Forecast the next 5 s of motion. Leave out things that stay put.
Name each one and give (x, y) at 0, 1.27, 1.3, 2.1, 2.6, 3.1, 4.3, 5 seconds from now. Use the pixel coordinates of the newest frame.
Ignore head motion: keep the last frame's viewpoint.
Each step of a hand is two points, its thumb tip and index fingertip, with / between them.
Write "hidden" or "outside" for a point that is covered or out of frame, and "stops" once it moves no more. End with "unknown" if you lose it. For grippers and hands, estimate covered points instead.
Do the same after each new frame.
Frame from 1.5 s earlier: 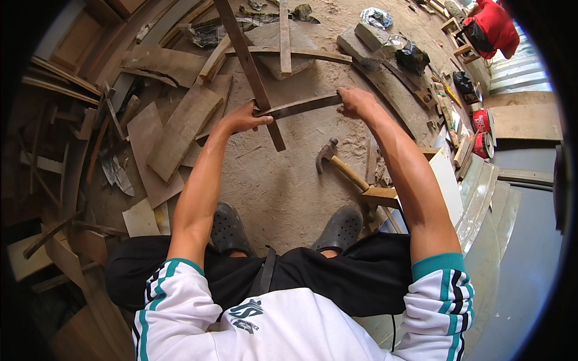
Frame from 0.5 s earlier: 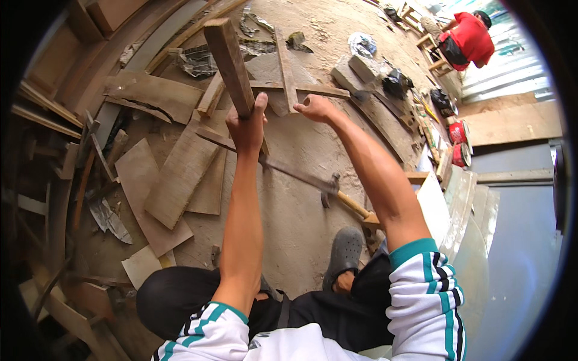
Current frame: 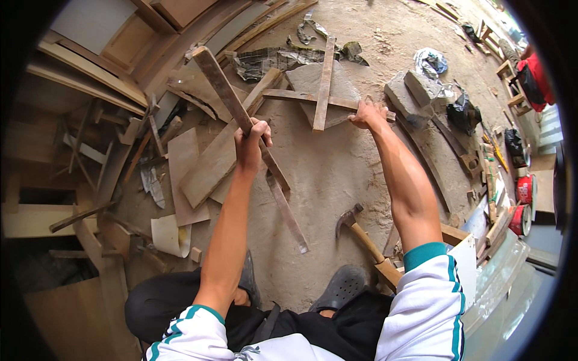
dark wooden cross of two slats: (272, 167) (282, 161) (285, 162) (295, 169) (296, 164) (296, 165) stops
brown wooden cross of two slats: (322, 97) (295, 129) (293, 131) (300, 150) (302, 142) (305, 142) (299, 154) (298, 155)
left hand: (262, 122)/(262, 132) (278, 113)/(279, 122) (282, 113)/(282, 123) (294, 116)/(290, 109) (298, 109)/(297, 108) (303, 109)/(302, 108) (295, 106)/(298, 105) (272, 74)/(275, 66)
right hand: (355, 119)/(362, 104) (348, 170)/(351, 160) (349, 172)/(351, 163) (349, 191)/(351, 181) (348, 185)/(351, 175) (353, 187)/(357, 179) (348, 190)/(350, 183) (348, 191)/(349, 183)

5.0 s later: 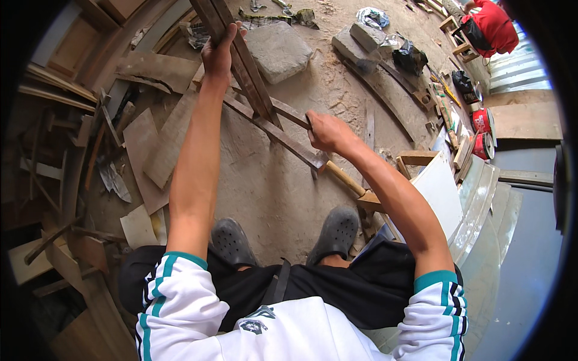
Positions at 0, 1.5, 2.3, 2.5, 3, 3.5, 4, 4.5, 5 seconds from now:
left hand: (233, 27)/(232, 23) (242, 21)/(251, 22) (253, 39)/(253, 32) stops
right hand: (316, 129)/(314, 122) (310, 143)/(313, 132) (302, 142)/(306, 132) (300, 144)/(304, 132) (296, 146)/(302, 132) (293, 137)/(291, 108) (291, 137)/(284, 110) stops

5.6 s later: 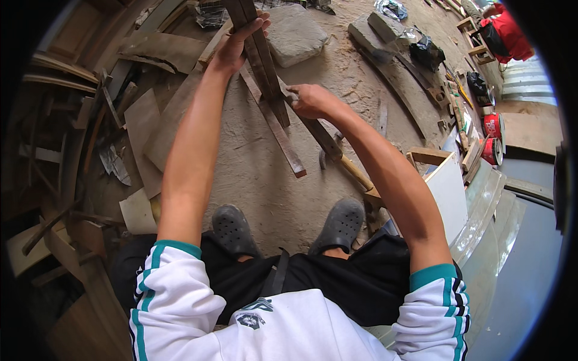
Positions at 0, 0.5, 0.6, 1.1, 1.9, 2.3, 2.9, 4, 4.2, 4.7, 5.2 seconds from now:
left hand: (260, 22)/(261, 14) (262, 24)/(265, 16) (262, 24)/(265, 15) (266, 23)/(268, 15) (271, 23)/(275, 15) (276, 25)/(280, 18) (272, 25)/(275, 18) (268, 22)/(270, 16) (266, 21)/(269, 16) (273, 70)/(267, 64) (277, 76)/(273, 73)
right hand: (296, 105)/(290, 95) (297, 113)/(289, 99) (293, 111)/(291, 98) (263, 118)/(294, 92) (265, 117)/(299, 90) (266, 122)/(298, 92) (274, 105)/(293, 81) (290, 106)/(292, 83) (288, 107)/(291, 82) (278, 101)/(284, 80) (277, 95)/(282, 82)

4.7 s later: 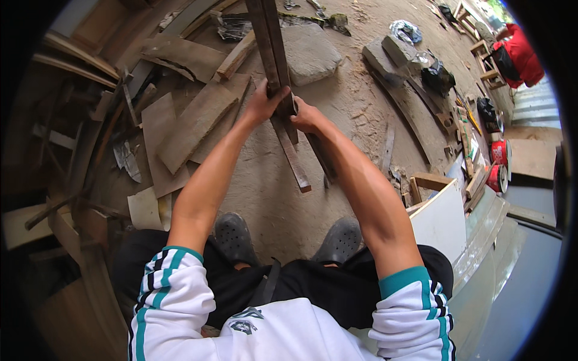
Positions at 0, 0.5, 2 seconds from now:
dark wooden cross of two slats: (275, 117) (274, 115) (244, 96)
brown wooden cross of two slats: (289, 105) (285, 101) (255, 76)
left hand: (285, 88)/(280, 81) (289, 95)/(285, 90) (262, 89)/(247, 93)
right hand: (288, 118)/(295, 98) (288, 112)/(293, 100) (326, 117)/(337, 113)

